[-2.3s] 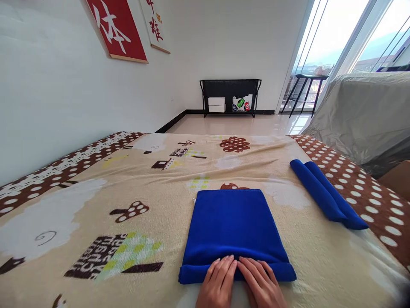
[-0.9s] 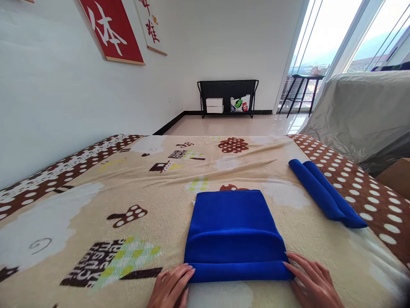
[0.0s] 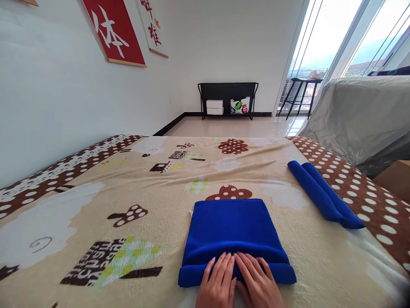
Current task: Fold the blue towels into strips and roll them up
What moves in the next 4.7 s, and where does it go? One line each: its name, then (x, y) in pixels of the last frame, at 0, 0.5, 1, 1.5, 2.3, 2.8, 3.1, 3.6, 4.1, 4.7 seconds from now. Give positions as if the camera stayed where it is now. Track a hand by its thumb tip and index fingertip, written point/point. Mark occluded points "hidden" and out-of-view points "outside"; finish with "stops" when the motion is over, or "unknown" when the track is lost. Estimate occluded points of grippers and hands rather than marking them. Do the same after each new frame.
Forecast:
left hand: (228, 277)/(234, 261) (199, 270)/(210, 249) (202, 261)/(205, 241) (179, 283)/(190, 265) (227, 274)/(232, 255) (220, 273)/(233, 252) (210, 257)/(211, 237) (234, 253)/(237, 235) (230, 245)/(237, 229) (204, 235)/(206, 221)
right hand: (241, 278)/(235, 260) (268, 272)/(261, 250) (270, 267)/(274, 240) (292, 280)/(278, 261) (238, 278)/(236, 254) (257, 268)/(248, 250) (255, 261)/(259, 237) (242, 255)/(235, 237) (248, 247)/(236, 230) (268, 236)/(264, 220)

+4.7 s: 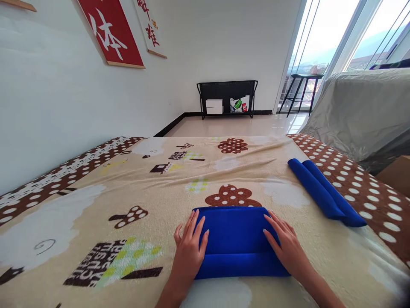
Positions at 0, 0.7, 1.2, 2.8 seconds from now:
blue towel: (235, 243) (232, 252) (232, 246) (231, 246)
left hand: (203, 235)/(205, 221) (180, 272)/(194, 262) (230, 273)/(237, 252) (210, 256)/(220, 237)
right hand: (267, 235)/(263, 219) (289, 274)/(275, 262) (249, 275)/(236, 253) (261, 261)/(250, 240)

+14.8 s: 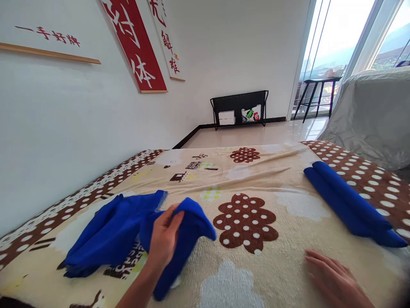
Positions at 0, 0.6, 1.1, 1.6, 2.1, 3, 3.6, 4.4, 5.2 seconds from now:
blue towel with white tag: (181, 235) (251, 232) (253, 227) (252, 229) stops
left hand: (182, 211)/(184, 208) (228, 205)/(231, 208) (238, 219)/(239, 219) (240, 222)/(239, 227) (239, 221)/(239, 227) (236, 224)/(237, 230) (245, 229)/(247, 226) (239, 231)/(244, 228) (228, 219)/(229, 219)
right hand: (312, 279)/(303, 259) (271, 222)/(268, 218) (269, 241)/(264, 235) (269, 244)/(266, 242) (270, 244)/(266, 241) (270, 245)/(266, 242) (272, 244)/(268, 245) (271, 243)/(268, 245) (280, 230)/(281, 231)

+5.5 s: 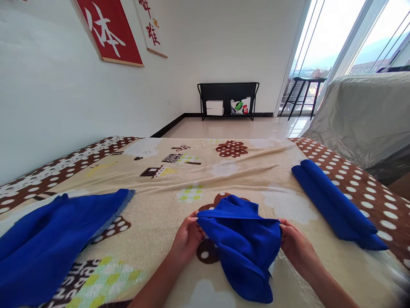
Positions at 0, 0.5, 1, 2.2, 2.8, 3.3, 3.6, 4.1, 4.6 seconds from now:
blue towel with white tag: (242, 243) (246, 245) (246, 245) (243, 244) (244, 237) (250, 234) (252, 238) (239, 222) (226, 223)
left hand: (199, 218)/(199, 218) (205, 221)/(206, 222) (205, 221)/(206, 221) (235, 282)/(219, 279) (221, 263)/(228, 252) (189, 213)/(189, 213) (180, 209)/(173, 220) (139, 202)/(141, 200) unknown
right hand: (280, 224)/(277, 227) (283, 223)/(282, 223) (281, 224)/(281, 224) (291, 283)/(285, 265) (277, 255)/(278, 249) (314, 218)/(316, 218) (318, 215)/(319, 214) (330, 209)/(332, 208) (339, 210)/(342, 206)

